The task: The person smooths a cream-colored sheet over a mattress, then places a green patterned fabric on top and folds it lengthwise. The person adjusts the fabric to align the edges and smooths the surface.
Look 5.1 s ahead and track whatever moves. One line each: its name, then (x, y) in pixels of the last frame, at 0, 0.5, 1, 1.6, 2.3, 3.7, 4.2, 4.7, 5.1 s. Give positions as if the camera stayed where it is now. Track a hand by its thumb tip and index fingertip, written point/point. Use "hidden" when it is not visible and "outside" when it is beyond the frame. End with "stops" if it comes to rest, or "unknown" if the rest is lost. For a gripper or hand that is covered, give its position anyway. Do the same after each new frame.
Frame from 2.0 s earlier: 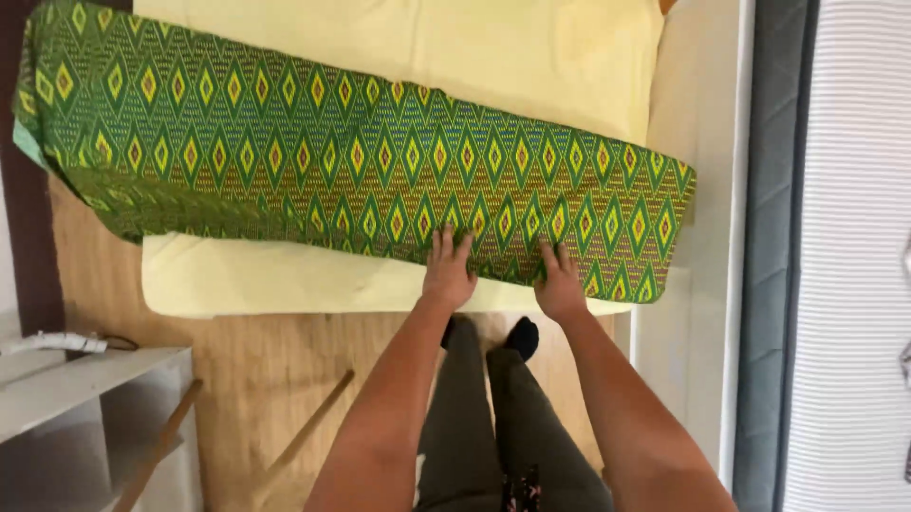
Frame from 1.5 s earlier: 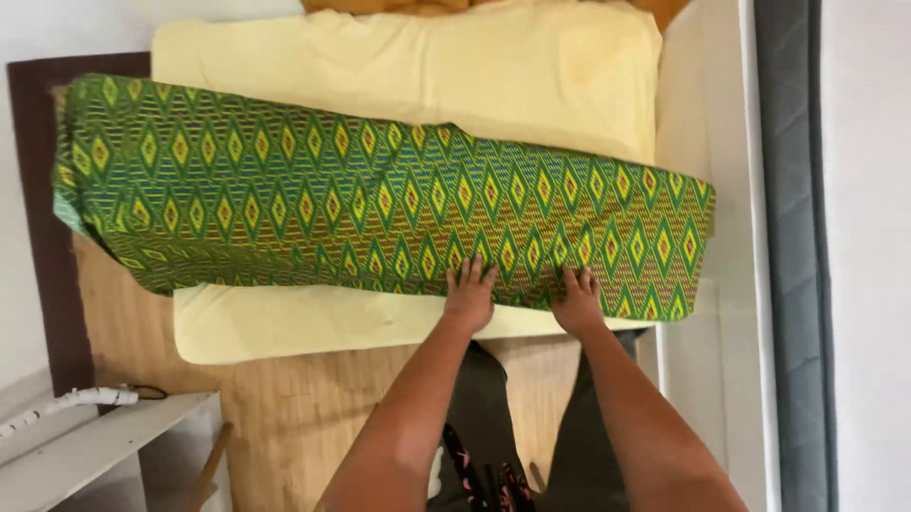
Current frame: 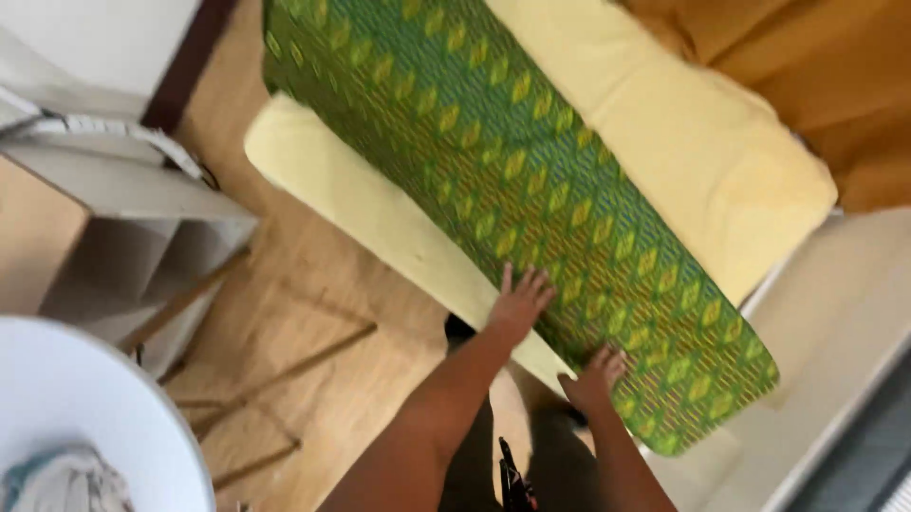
green patterned fabric-covered cushion: (498, 192) (489, 185) (473, 169) (441, 162) (417, 188) (343, 148) (337, 149) (321, 145) (305, 157)
mattress with cream sheet: (562, 128) (547, 127) (513, 132) (482, 120) (444, 137) (390, 108) (378, 106) (380, 113) (380, 113)
left hand: (523, 302)/(550, 278) (509, 298)/(534, 279) (494, 296)/(489, 244) (513, 297)/(478, 248) (466, 304)/(471, 257) (420, 276)/(384, 239) (419, 262)/(366, 234) (423, 262)/(366, 228) (408, 269)/(354, 233)
right hand: (559, 366)/(612, 336) (548, 363)/(604, 333) (554, 366)/(557, 327) (552, 345)/(552, 307) (555, 356)/(557, 311) (499, 335)/(486, 283) (492, 327)/(470, 279) (493, 314)/(474, 265) (482, 315)/(460, 268)

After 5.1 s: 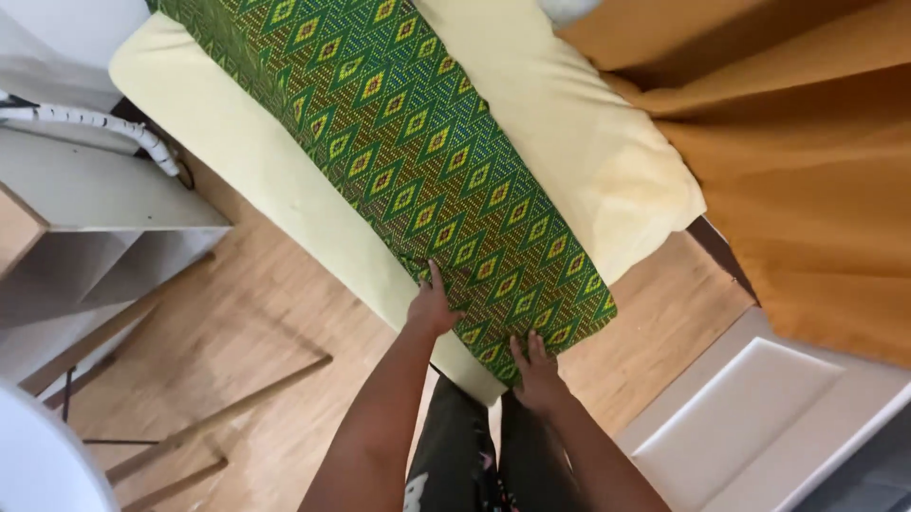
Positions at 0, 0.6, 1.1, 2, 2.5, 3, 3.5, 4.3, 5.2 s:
green patterned fabric-covered cushion: (413, 156) (402, 155) (380, 184) (402, 127) (399, 147) (425, 109) (422, 127) (454, 142) (510, 187)
left hand: (466, 310)/(427, 252) (442, 304)/(410, 257) (422, 292)/(394, 239) (402, 264)/(394, 218) (411, 259)/(411, 214) (410, 204)/(384, 173) (395, 166)/(371, 177) (387, 142)/(386, 168) (435, 174)/(433, 201)
right hand: (514, 382)/(513, 329) (479, 352)/(473, 308) (466, 331)/(473, 292) (469, 313)/(488, 288) (482, 303)/(502, 280) (518, 212)/(549, 196) (515, 178)/(544, 181) (555, 199)/(551, 203) (623, 277)/(607, 287)

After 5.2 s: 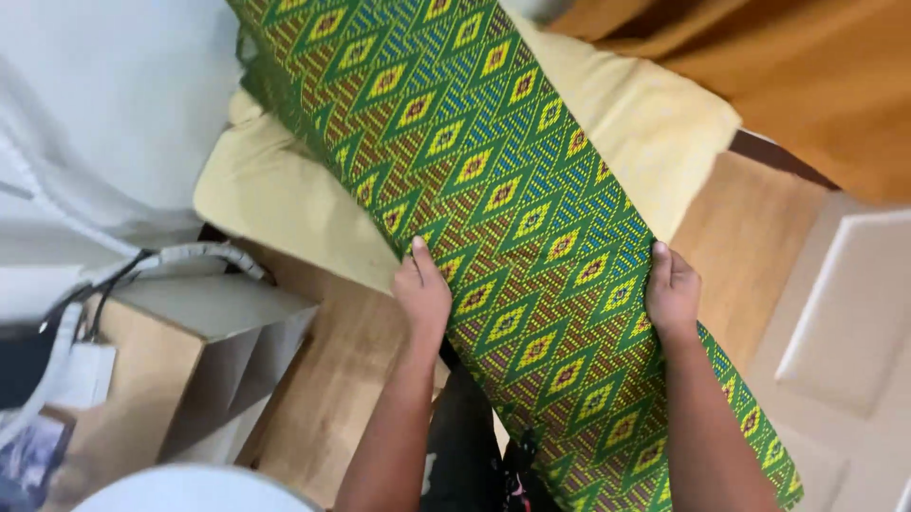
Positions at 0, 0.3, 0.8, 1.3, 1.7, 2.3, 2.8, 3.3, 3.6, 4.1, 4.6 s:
green patterned fabric-covered cushion: (498, 213) (522, 271) (591, 330) (486, 301) (416, 301) (363, 236) (363, 216) (339, 188) (330, 189) (310, 173) (325, 216)
left hand: (417, 241)/(431, 263) (454, 295)/(463, 316) (518, 360)/(520, 379) (407, 337)/(416, 361) (331, 339)/(350, 359) (287, 288)/(314, 309) (302, 272)/(326, 290) (364, 260)/(352, 274) (363, 255)/(333, 267) (362, 222)/(314, 188) (365, 219)/(349, 172)
right hand: (659, 246)/(649, 260) (683, 331)/(670, 338) (744, 434)/(720, 443) (634, 356)/(621, 361) (558, 299)/(558, 302) (498, 199)/(501, 206) (490, 172)/(498, 179) (464, 210)/(478, 174) (448, 274)/(441, 253) (423, 258)/(410, 237) (424, 217)/(428, 190)

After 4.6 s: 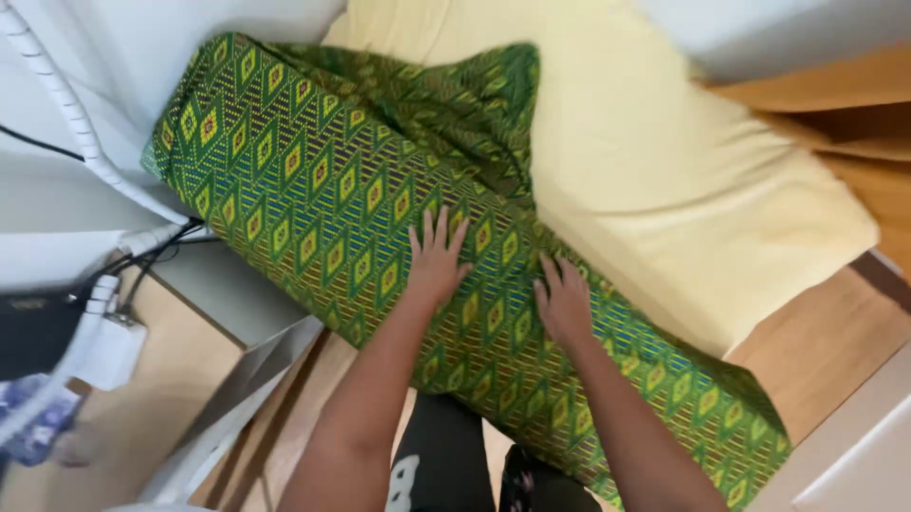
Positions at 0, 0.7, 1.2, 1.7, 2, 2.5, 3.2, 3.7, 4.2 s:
green patterned fabric-covered cushion: (434, 263) (429, 252) (405, 230) (368, 240) (402, 229) (412, 265) (383, 312) (365, 313) (342, 311)
left hand: (473, 273)/(468, 222) (465, 211)/(445, 209) (458, 177)/(437, 194) (450, 221)/(428, 229) (450, 171)/(436, 154) (459, 312)/(428, 272) (428, 421)/(417, 375) (371, 410)/(365, 366) (354, 411)/(333, 364)
right hand: (537, 285)/(546, 257) (506, 228)/(517, 221) (494, 211)/(487, 182) (502, 187)/(504, 192) (510, 173)/(517, 162) (489, 336)/(500, 299) (493, 422)/(480, 378) (413, 414)/(395, 371) (363, 404)/(347, 357)

